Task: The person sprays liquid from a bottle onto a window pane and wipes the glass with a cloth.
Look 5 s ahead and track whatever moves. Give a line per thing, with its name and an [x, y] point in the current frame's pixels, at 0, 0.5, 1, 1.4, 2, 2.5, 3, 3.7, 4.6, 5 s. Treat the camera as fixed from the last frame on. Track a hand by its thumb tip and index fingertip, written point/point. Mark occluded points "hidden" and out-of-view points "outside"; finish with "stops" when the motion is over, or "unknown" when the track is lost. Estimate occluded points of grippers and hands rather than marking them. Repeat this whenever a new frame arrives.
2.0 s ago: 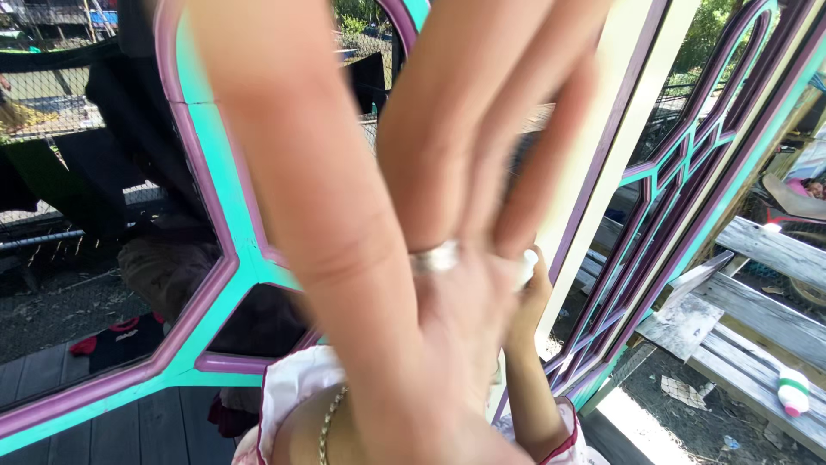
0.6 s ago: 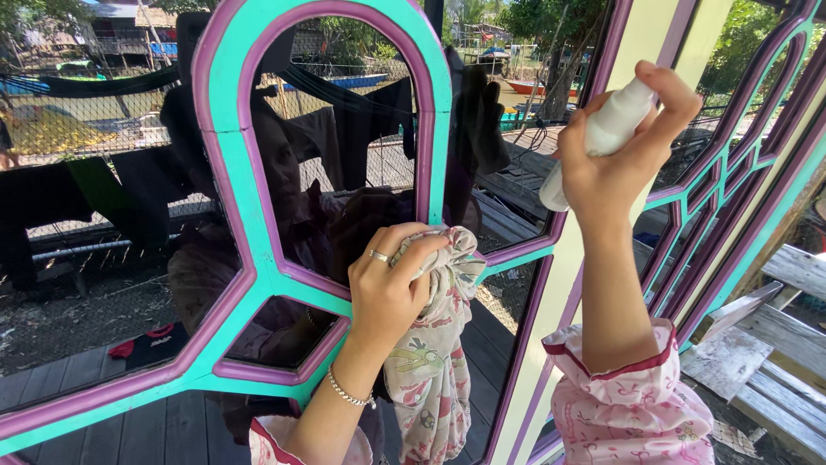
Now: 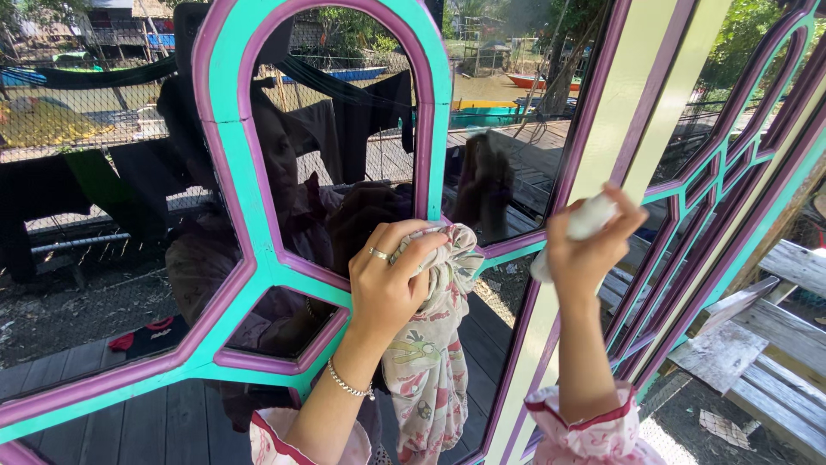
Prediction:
white spray bottle: [577, 232] [497, 248] [417, 236] [325, 88] [272, 211] [410, 311] [449, 291] [476, 286] [414, 261] [430, 276]
pale cloth with pink print: [430, 342] [414, 375] [349, 403] [289, 418] [251, 439] [326, 374] [402, 340] [449, 387] [536, 286] [517, 280]
left hand: [424, 246]/[439, 235] [424, 296]/[427, 299] [344, 320]/[348, 320] [256, 330]/[258, 331] [216, 337]/[213, 326] [315, 289]/[274, 252] [327, 271]/[349, 254] [509, 350]/[484, 247] [449, 277]/[425, 233] [460, 293]/[420, 212]
right hand: [568, 205]/[611, 189] [474, 227]/[515, 216] [389, 214]/[421, 197] [295, 71]/[315, 12] [232, 215]/[240, 164] [373, 313]/[365, 266] [414, 277]/[420, 240] [465, 267]/[463, 207] [608, 200]/[586, 182] [477, 245]/[467, 231]

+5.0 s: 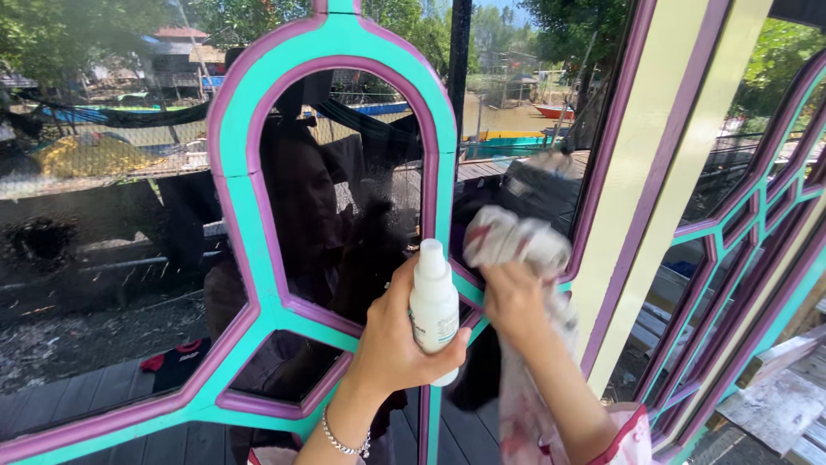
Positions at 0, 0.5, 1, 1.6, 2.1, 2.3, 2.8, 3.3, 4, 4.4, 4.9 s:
white spray bottle: [435, 314] [433, 301] [425, 302] [432, 305] [433, 301] [430, 302] stops
pale cloth with pink print: [532, 316] [527, 302] [532, 275] [517, 295] [500, 362] [527, 325] [513, 346] [503, 330] [505, 349] [517, 307] [522, 307]
left hand: [466, 332]/[427, 250] [463, 320]/[432, 241] [454, 319]/[429, 243] [460, 324]/[434, 249] [462, 320]/[432, 246] [458, 318]/[428, 244] [460, 320]/[429, 248] [458, 321]/[427, 248] stops
right hand: [491, 278]/[481, 264] [534, 216]/[528, 212] [545, 162]/[539, 141] [516, 236]/[509, 230] [498, 301]/[494, 299] [546, 228]/[543, 238] [503, 276]/[503, 263] [485, 246]/[481, 229] [489, 277]/[483, 269] [519, 211]/[515, 221] [551, 200]/[544, 212]

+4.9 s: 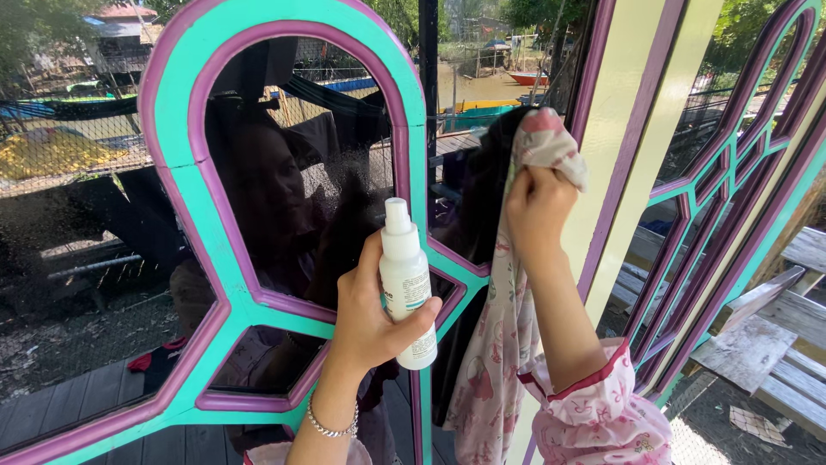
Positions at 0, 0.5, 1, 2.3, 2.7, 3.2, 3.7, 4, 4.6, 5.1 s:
pale cloth with pink print: [506, 284] [507, 305] [496, 331] [514, 328] [506, 359] [509, 357] [513, 340] [521, 334] [531, 323] [503, 320]
right hand: [529, 175]/[523, 187] [508, 205]/[503, 212] [489, 245]/[480, 225] [544, 216]/[539, 225] [501, 277]/[500, 275] [502, 274]/[500, 276] [500, 251]/[500, 261] [526, 251]/[519, 242] [543, 246]/[538, 233] [484, 256]/[482, 238]

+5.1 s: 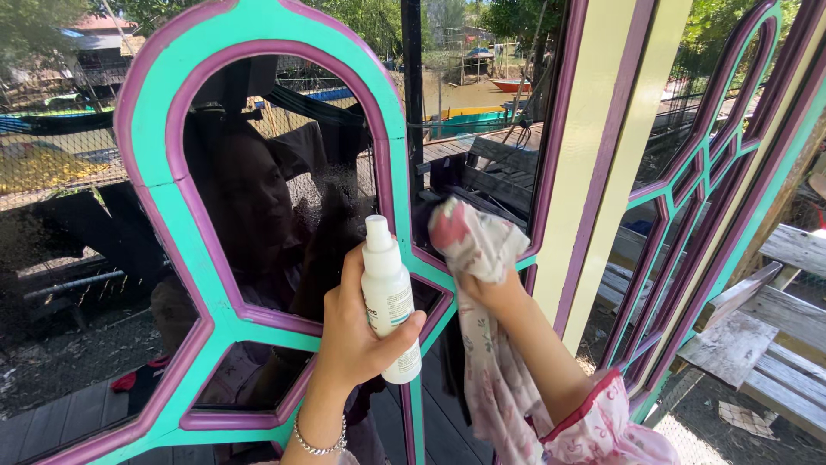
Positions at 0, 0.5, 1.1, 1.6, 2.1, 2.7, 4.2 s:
white spray bottle: [388, 302] [388, 305] [385, 306] [382, 306] [392, 303] [376, 235] [324, 197]
pale cloth with pink print: [488, 325] [465, 277] [468, 258] [481, 233] [503, 223] [505, 210] [463, 191]
left hand: [422, 313]/[385, 243] [419, 316]/[385, 245] [416, 317]/[383, 248] [413, 318]/[380, 248] [422, 313]/[390, 245] [420, 248]/[359, 172] [353, 191]/[267, 78]
right hand: [467, 263]/[464, 245] [443, 180]/[445, 183] [451, 139]/[451, 149] [479, 92]/[474, 99] [521, 47]/[513, 17] outside outside

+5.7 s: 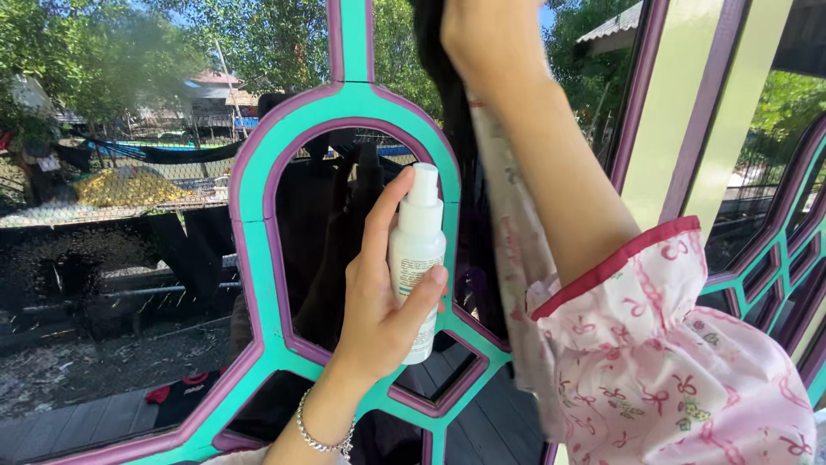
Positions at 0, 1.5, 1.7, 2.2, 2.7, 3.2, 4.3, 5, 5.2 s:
white spray bottle: [417, 265] [434, 272] [436, 270] [421, 267] [441, 282] [460, 280] [444, 283] [447, 285] [451, 284]
pale cloth with pink print: [519, 239] [540, 305] [541, 334] [530, 333] [584, 293] [571, 335] [539, 369] [553, 363] [577, 335]
left hand: [441, 270]/[406, 178] [455, 280]/[430, 201] [458, 278]/[432, 201] [448, 274]/[408, 205] [461, 293]/[432, 218] [477, 297]/[457, 220] [466, 297]/[436, 228] [469, 294]/[436, 226] [474, 296]/[441, 226]
right hand: [465, 5]/[463, 8] [537, 206]/[529, 191] [504, 242]/[492, 216] [493, 257]/[474, 238] [594, 174]/[584, 161] [570, 247]/[559, 218] [494, 290]/[481, 269] [501, 267]/[488, 246] [571, 231]/[560, 216]

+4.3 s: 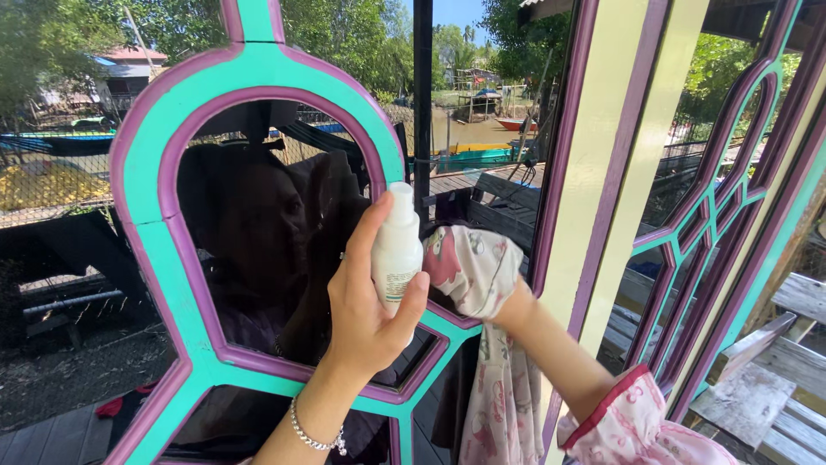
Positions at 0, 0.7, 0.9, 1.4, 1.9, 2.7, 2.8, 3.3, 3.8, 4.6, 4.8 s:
white spray bottle: [396, 261] [400, 262] [403, 262] [420, 253] [420, 252] [425, 248] [428, 247] [431, 250] [437, 266] [288, 291] [227, 307]
pale cloth with pink print: [497, 338] [510, 331] [532, 301] [497, 375] [501, 325] [489, 377] [496, 382] [530, 305] [528, 314] [504, 277] [477, 254]
left hand: [420, 273]/[383, 202] [423, 270]/[384, 200] [429, 271]/[389, 200] [442, 267]/[407, 196] [443, 265]/[407, 191] [445, 262]/[415, 191] [447, 262]/[419, 189] [452, 263]/[423, 190] [467, 285]/[436, 210] [331, 300]/[273, 212] [282, 305]/[202, 244]
right hand: [450, 264]/[436, 243] [456, 240]/[442, 219] [522, 199]/[511, 185] [486, 313]/[474, 286] [489, 236]/[483, 211] [474, 298]/[469, 269] [497, 308]/[488, 282] [518, 218]/[515, 196] [552, 202]/[546, 184] [524, 141]/[520, 110] [468, 111]/[459, 100]

